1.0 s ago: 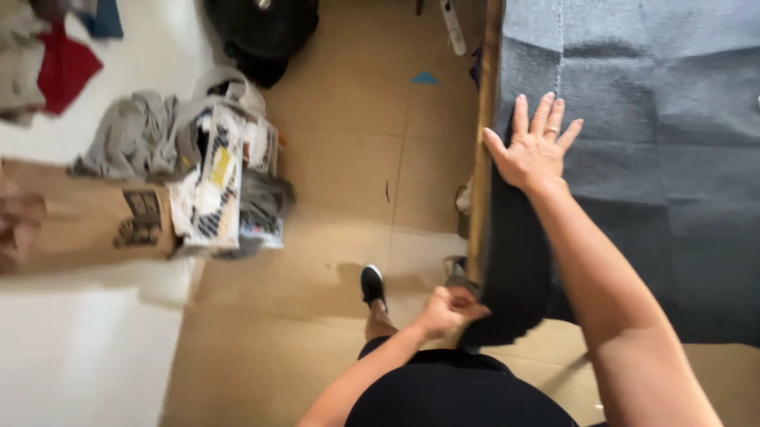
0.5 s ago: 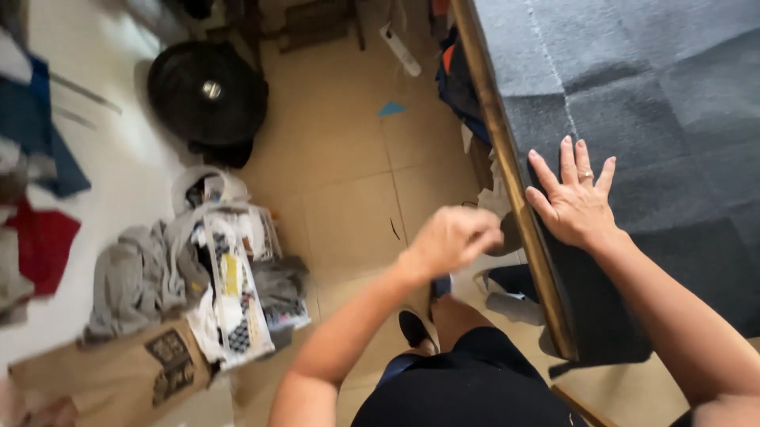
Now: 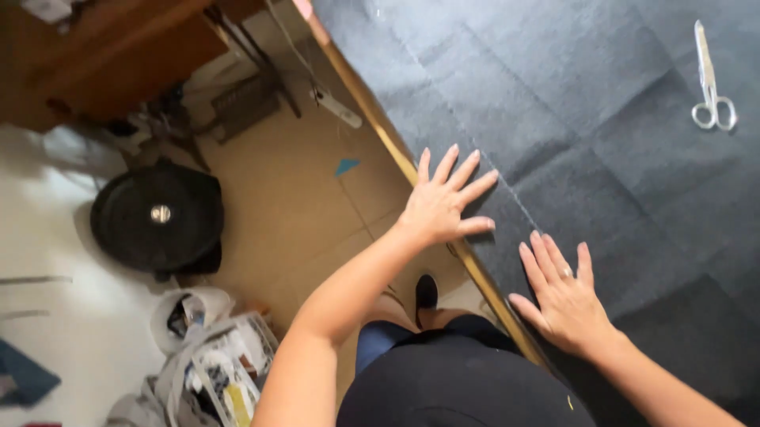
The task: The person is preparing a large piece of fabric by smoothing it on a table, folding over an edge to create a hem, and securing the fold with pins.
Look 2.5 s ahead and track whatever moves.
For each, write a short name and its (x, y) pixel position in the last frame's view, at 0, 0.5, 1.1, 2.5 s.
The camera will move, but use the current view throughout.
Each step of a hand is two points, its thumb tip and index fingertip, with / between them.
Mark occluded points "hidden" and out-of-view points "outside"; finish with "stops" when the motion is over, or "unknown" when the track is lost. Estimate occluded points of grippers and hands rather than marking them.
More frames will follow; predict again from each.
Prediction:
small sewing pin: hidden hidden outside (447, 114)
left hand: (492, 227)/(495, 175) (427, 114)/(420, 58) (403, 83)/(390, 27) (431, 136)/(423, 83)
right hand: (512, 299)/(524, 247) (498, 79)/(496, 81) outside (448, 117)/(453, 115)

